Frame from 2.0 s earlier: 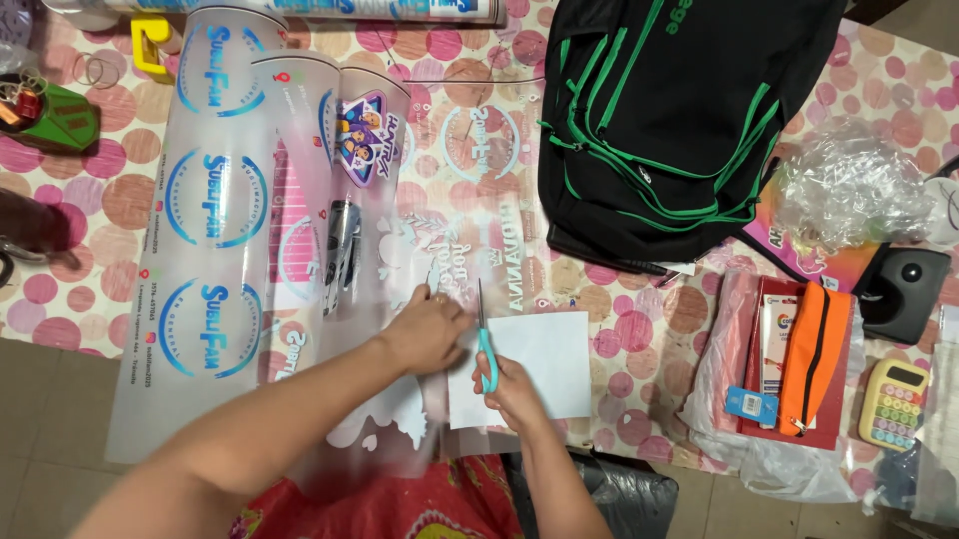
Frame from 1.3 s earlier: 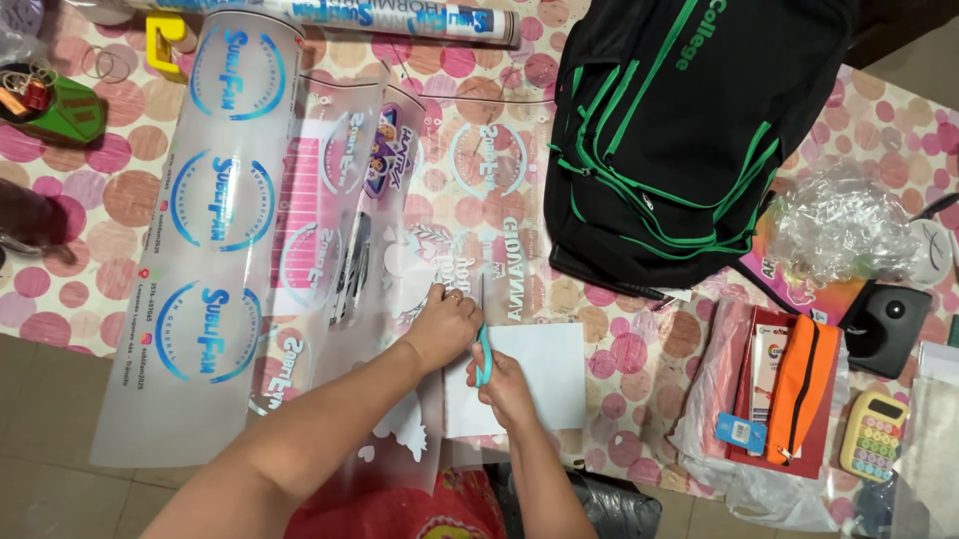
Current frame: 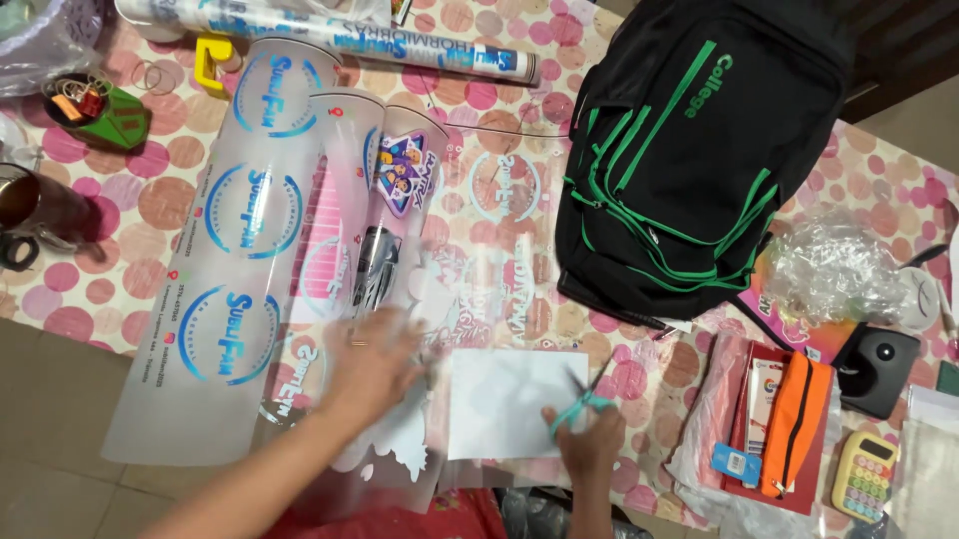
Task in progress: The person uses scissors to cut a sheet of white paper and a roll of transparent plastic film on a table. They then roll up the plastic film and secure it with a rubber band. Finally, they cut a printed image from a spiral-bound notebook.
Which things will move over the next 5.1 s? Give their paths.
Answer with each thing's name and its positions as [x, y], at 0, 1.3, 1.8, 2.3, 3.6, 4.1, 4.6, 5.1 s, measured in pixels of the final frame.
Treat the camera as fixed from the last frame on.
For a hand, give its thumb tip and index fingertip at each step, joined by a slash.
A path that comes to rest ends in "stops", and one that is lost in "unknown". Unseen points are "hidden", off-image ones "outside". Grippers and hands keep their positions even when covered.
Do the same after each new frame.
teal-handled scissors: [584, 401] [738, 479] [608, 422] [602, 427] stops
small clear film piece with white sheet and lettering: [518, 397] [647, 451] [635, 457] stops
large translucent film roll with blue logos: [307, 277] [320, 269] [323, 270] [325, 287] [310, 280] [256, 296] [266, 304] [341, 303]
left hand: [427, 373]/[422, 324] [327, 367]/[316, 335] [329, 375]/[321, 343] [333, 378]/[325, 346] [199, 367]/[201, 329] [46, 316]/[111, 298] [154, 358]/[131, 273] [340, 426]/[349, 370]
right hand: [546, 410]/[590, 404] [710, 486]/[750, 483] [590, 437]/[630, 433] [514, 322]/[520, 316] [245, 359]/[250, 345] [236, 322]/[203, 318] [401, 349]/[433, 340] [521, 421]/[561, 412]

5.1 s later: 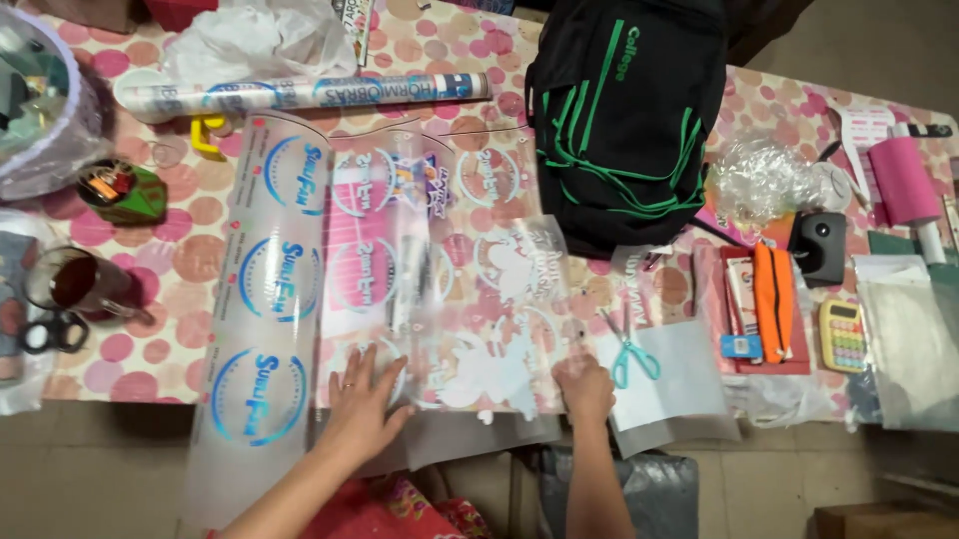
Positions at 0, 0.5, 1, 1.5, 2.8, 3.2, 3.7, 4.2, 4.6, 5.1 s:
large translucent film roll with blue logos: [375, 307] [337, 327] [313, 334] [306, 338] [329, 373] [327, 372] [330, 372] [329, 375] [331, 370] [347, 369]
left hand: [407, 408]/[401, 359] [501, 367]/[482, 352] [514, 396]/[491, 375] [466, 420]/[470, 415] [471, 525]/[481, 520] [485, 509]/[486, 516] [484, 512]/[486, 514] [486, 509]/[486, 512] [484, 500]/[485, 502] [491, 495]/[492, 494]
right hand: [556, 371]/[587, 355] [498, 406]/[496, 406] [498, 461]/[496, 455] [513, 348]/[525, 333] [445, 264]/[479, 236] [501, 232]/[506, 226] [458, 324]/[454, 276] [482, 337]/[488, 332] [503, 292]/[498, 268] [531, 273]/[525, 233]

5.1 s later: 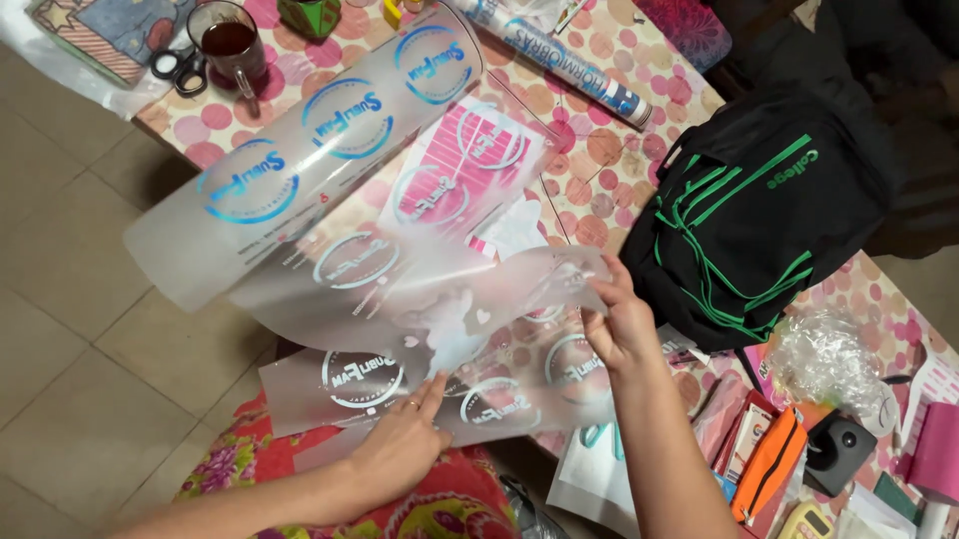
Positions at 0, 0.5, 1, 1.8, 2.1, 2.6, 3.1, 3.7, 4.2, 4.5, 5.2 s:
large translucent film roll with blue logos: [382, 262] [378, 280] [404, 327] [417, 360] [421, 357] [418, 354] [429, 376] [424, 393] [425, 380] [423, 383] [400, 332]
left hand: [429, 449]/[429, 450] [406, 467]/[410, 469] [423, 514]/[429, 517] [418, 506]/[414, 506] [448, 485]/[446, 480] [467, 469]/[459, 463] [432, 504]/[430, 495] outside outside outside [467, 413]/[454, 400]
right hand: [587, 289]/[602, 254] [584, 382]/[600, 346] [569, 450]/[575, 397] [577, 458]/[575, 464] [564, 469]/[534, 451] [596, 431]/[566, 434] [534, 443]/[509, 443] outside/[539, 516] outside/[542, 519] outside/[549, 521] [533, 399]/[504, 382]

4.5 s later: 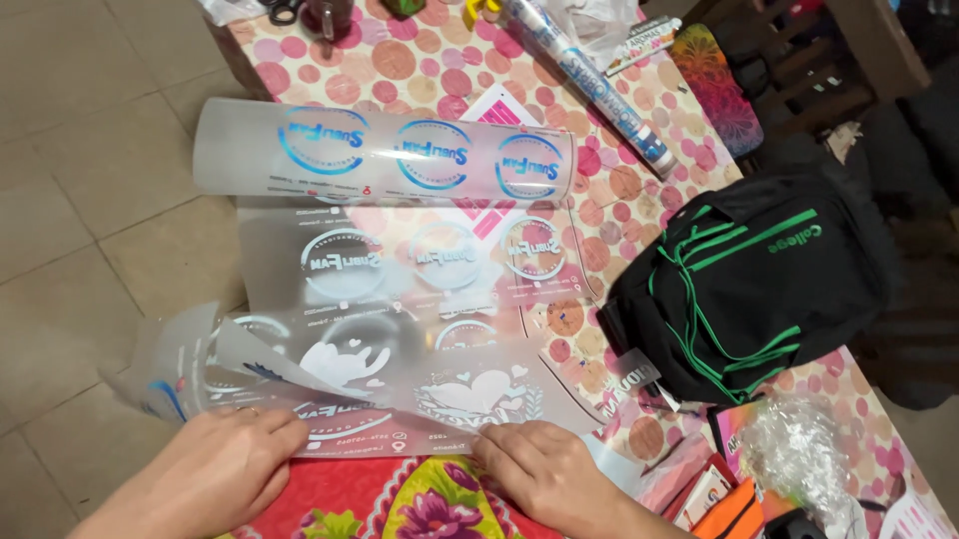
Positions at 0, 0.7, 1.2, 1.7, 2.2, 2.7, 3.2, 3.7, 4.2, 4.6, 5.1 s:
large translucent film roll with blue logos: [397, 284] [391, 243] [399, 245] [407, 241] [400, 236] [395, 232] [390, 224] [369, 261] [285, 320] [231, 379] [62, 433]
left hand: [285, 461]/[279, 458] [428, 346]/[420, 334] [438, 330]/[442, 335] [427, 345]/[430, 355] [398, 332]/[420, 325] [385, 335]/[410, 324] [384, 331]/[400, 312] [372, 365]/[387, 336] [313, 422]/[337, 375] [227, 444]/[235, 390] [62, 517]/[58, 473]
right hand: [488, 461]/[476, 440] [495, 339]/[472, 312] [469, 343]/[457, 314] [467, 355]/[438, 339] [475, 339]/[444, 318] [481, 328]/[446, 305] [471, 333]/[455, 312] [460, 360]/[446, 339] [412, 397]/[399, 361] [348, 378]/[328, 354] [188, 209]/[175, 217]

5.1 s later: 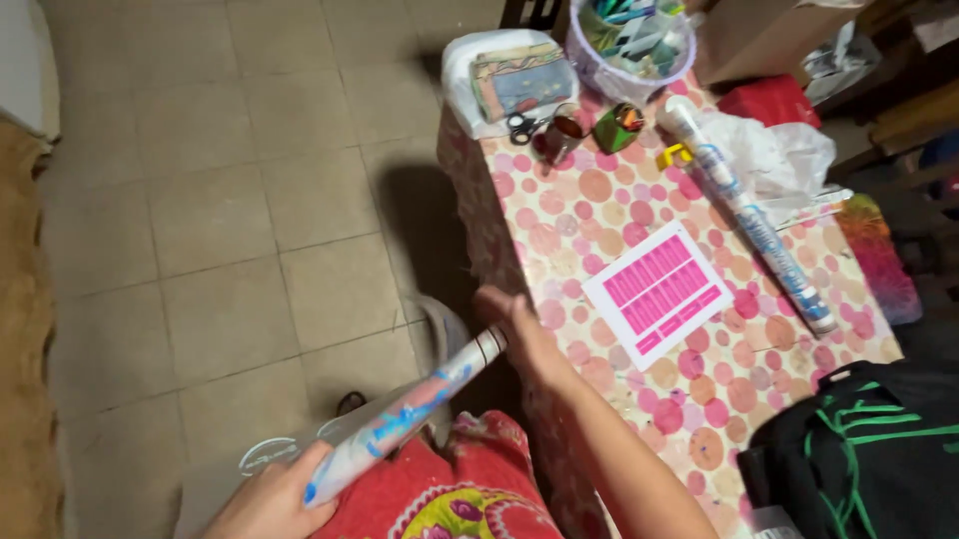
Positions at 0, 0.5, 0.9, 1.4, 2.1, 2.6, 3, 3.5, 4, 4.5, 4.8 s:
large translucent film roll with blue logos: [367, 442] [252, 445] [206, 490] [193, 487] [240, 414] [132, 329] [109, 458] [152, 518] [189, 491] [230, 459] [256, 437]
left hand: [331, 505]/[330, 467] [235, 486]/[257, 449] outside/[138, 526] [153, 527]/[176, 492] [207, 446]/[247, 411] [159, 344]/[215, 298] [93, 467]/[128, 442] outside [150, 533]/[230, 475] [192, 492]/[239, 450] [209, 479]/[249, 434]
right hand: [511, 303]/[473, 296] [400, 340]/[409, 310] [441, 318]/[444, 324] [430, 332]/[451, 352] [361, 414]/[364, 378] [344, 369]/[332, 327] [332, 489]/[310, 441] [396, 519]/[387, 491] [419, 485]/[395, 469] [400, 448]/[388, 420] [369, 426]/[380, 386]

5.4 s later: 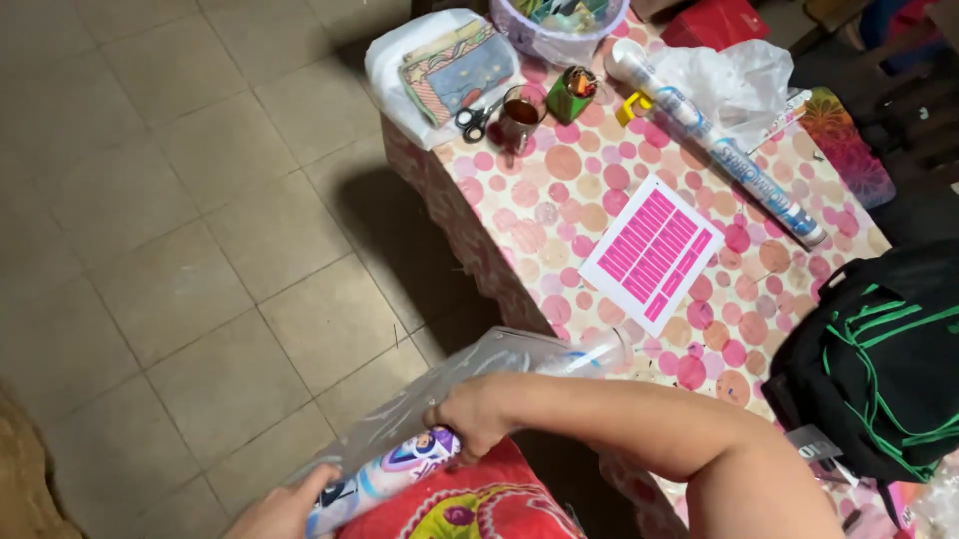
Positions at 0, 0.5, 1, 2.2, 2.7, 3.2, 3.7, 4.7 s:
large translucent film roll with blue logos: [382, 472] [421, 396] [414, 387] [370, 392] [310, 349] [339, 345] [353, 330] [277, 328]
left hand: outside/[339, 491] [373, 452]/[374, 401] [391, 426]/[387, 392] [338, 439]/[336, 404] [326, 384]/[334, 320] outside/[89, 288] [298, 362]/[317, 305] [261, 358]/[280, 322]
right hand: [459, 466]/[432, 431] [486, 399]/[458, 360] [493, 362]/[476, 341] [566, 216]/[542, 200] [464, 320]/[458, 302] [491, 319]/[472, 271] [459, 335]/[456, 306] [380, 361]/[379, 337]

